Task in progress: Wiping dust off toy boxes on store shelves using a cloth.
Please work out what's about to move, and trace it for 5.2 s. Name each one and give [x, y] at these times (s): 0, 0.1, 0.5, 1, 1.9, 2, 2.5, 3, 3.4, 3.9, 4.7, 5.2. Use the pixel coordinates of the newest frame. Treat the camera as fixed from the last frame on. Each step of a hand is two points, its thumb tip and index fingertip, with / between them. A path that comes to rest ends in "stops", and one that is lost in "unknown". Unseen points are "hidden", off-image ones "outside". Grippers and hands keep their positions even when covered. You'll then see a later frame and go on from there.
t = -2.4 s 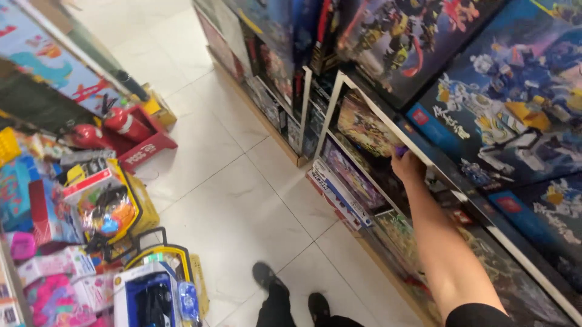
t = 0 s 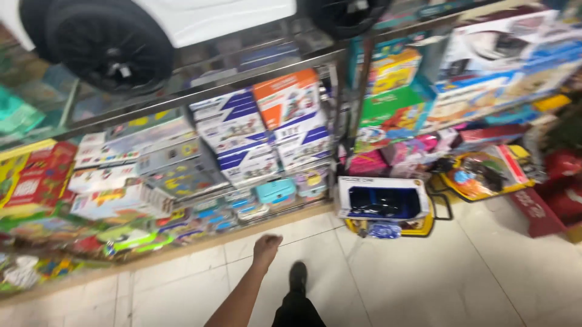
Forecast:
purple cloth: hidden hidden [297, 241] [274, 229] [299, 240] [300, 236] [303, 236] [239, 242] [226, 238] [296, 238] [274, 249] [289, 222]
white and blue DIY ball track box: [249, 164] [249, 164] [249, 164] [252, 172] [265, 258] [265, 245] [266, 243] [290, 269] [264, 265] [255, 244] [254, 227] [262, 229]
left hand: [283, 238]/[278, 243] [269, 221]/[263, 222] [218, 176]/[210, 163] [229, 180]/[228, 169] [220, 244]/[217, 239] [222, 255]/[225, 248] [225, 264]/[230, 251] [247, 292]/[244, 269] [234, 291]/[230, 262] [211, 270]/[210, 248] [232, 265]/[229, 246] [227, 258]/[223, 232]

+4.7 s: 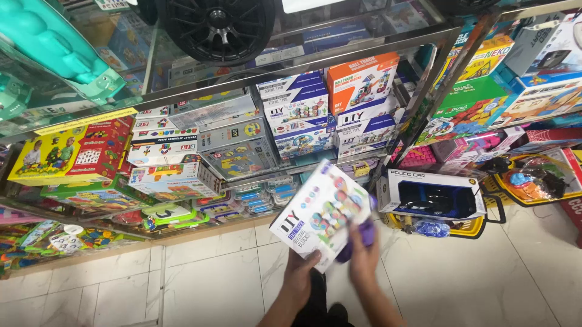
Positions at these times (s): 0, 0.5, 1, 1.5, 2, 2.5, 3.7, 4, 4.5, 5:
purple cloth: [357, 240] [373, 213] [344, 162] [336, 129] [378, 98] [393, 87] [400, 156] [376, 181] [406, 168] [383, 196]
white and blue DIY ball track box: [321, 214] [327, 217] [312, 168] [307, 150] [306, 141] [300, 146] stops
orange ball track box: [363, 84] [363, 84] [363, 84] [363, 84] [363, 84] [359, 86] [357, 186] [371, 193] [350, 193] [349, 173]
left hand: [315, 253]/[305, 232] [302, 244]/[294, 218] [298, 177]/[286, 164] [293, 156]/[284, 149] [307, 132]/[292, 121] [346, 98]/[335, 83] [345, 202]/[330, 176] [347, 211]/[334, 186] [324, 201]/[313, 185] [321, 187]/[313, 181]
right hand: [356, 225]/[361, 216] [352, 217]/[357, 199] [335, 168]/[343, 150] [325, 147]/[333, 132] [365, 101]/[378, 92] [387, 80]/[391, 70] [387, 161]/[388, 144] [359, 193]/[355, 173] [405, 162]/[400, 157] [393, 186]/[386, 180]

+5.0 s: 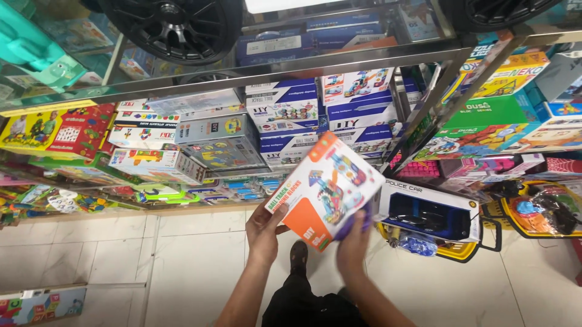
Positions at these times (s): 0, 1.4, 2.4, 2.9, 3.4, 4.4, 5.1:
purple cloth: [355, 223] [379, 167] [349, 201] [358, 213] [373, 226] [384, 173] [385, 177]
orange ball track box: [325, 192] [360, 104] [352, 97] [357, 97] stops
white and blue DIY ball track box: [365, 143] [365, 143] [365, 143] [365, 143] [356, 146] [332, 180] [330, 196]
left hand: [285, 208]/[281, 197] [332, 115]/[322, 89] [338, 127]/[331, 109] [337, 144]/[337, 132] [330, 144]/[331, 132] [307, 195]/[299, 173] [292, 185]/[296, 178]
right hand: [365, 216]/[363, 206] [378, 160]/[390, 147] [350, 189]/[355, 183] [356, 203]/[362, 196] [375, 215]/[382, 209] [377, 179]/[383, 161] [370, 170]/[369, 163]

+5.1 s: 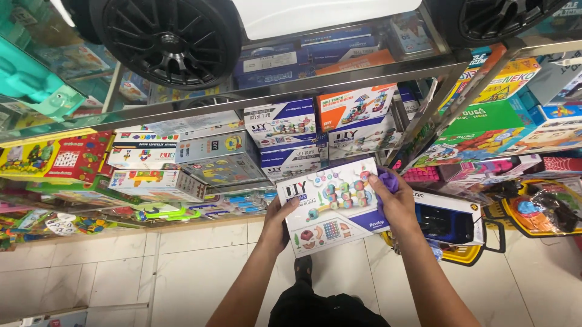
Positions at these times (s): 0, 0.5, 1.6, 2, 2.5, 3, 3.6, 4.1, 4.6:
purple cloth: [387, 185] [325, 220] [370, 218] [357, 205] [371, 197] [397, 210] outside hidden hidden
white and blue DIY ball track box: [333, 206] [332, 191] [335, 181] [325, 181] [325, 227] [358, 197] [361, 157] [359, 151] [359, 151]
left hand: [295, 197]/[298, 190] [293, 192]/[296, 186] [297, 193]/[296, 183] [297, 201]/[289, 192] [301, 225]/[295, 216] [334, 210]/[332, 188] [339, 166]/[339, 151] [331, 171]/[328, 158] [187, 209]/[174, 200]
right hand: [371, 178]/[370, 171] [305, 242]/[305, 211] [353, 207]/[362, 192] [336, 217]/[365, 195] [350, 201]/[356, 182] [385, 204]/[395, 196] outside/[420, 322] unknown

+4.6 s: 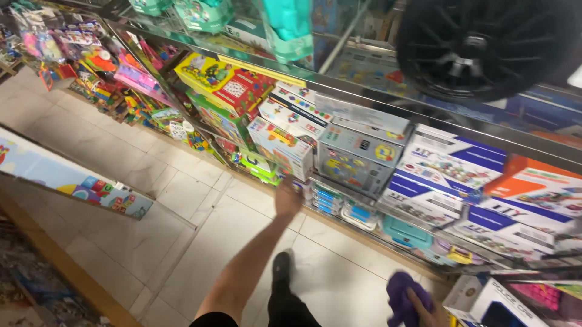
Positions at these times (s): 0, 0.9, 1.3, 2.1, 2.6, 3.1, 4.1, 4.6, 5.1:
purple cloth: hidden [318, 173] [310, 168] [277, 137] [284, 157] [293, 164] [226, 155] [272, 159] [278, 192]
toy train box: [280, 148] [281, 153] [259, 160] [221, 149] [236, 152] [243, 163] [209, 133] [209, 156] [215, 186]
left hand: [302, 190]/[297, 175] [253, 149]/[255, 138] [242, 152]/[237, 136] [200, 137]/[201, 117] [208, 119]/[217, 116] [207, 139]/[221, 130] [172, 142]/[185, 138] [165, 157]/[181, 154] [181, 172]/[196, 149]

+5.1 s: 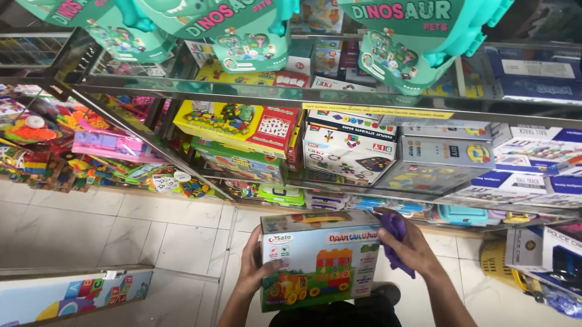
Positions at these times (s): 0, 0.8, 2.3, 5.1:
purple cloth: [395, 239] [393, 196] [386, 228] hidden
toy train box: [320, 260] [335, 178] [318, 170] [299, 169]
clear plastic case with blue handle: hidden hidden [429, 209] [416, 229]
left hand: [277, 262]/[267, 221] [306, 190]/[300, 163] [313, 185]/[317, 165] [404, 252]/[399, 247]
right hand: [382, 225]/[380, 213] [372, 200]/[389, 174] [380, 218]/[391, 208] unknown

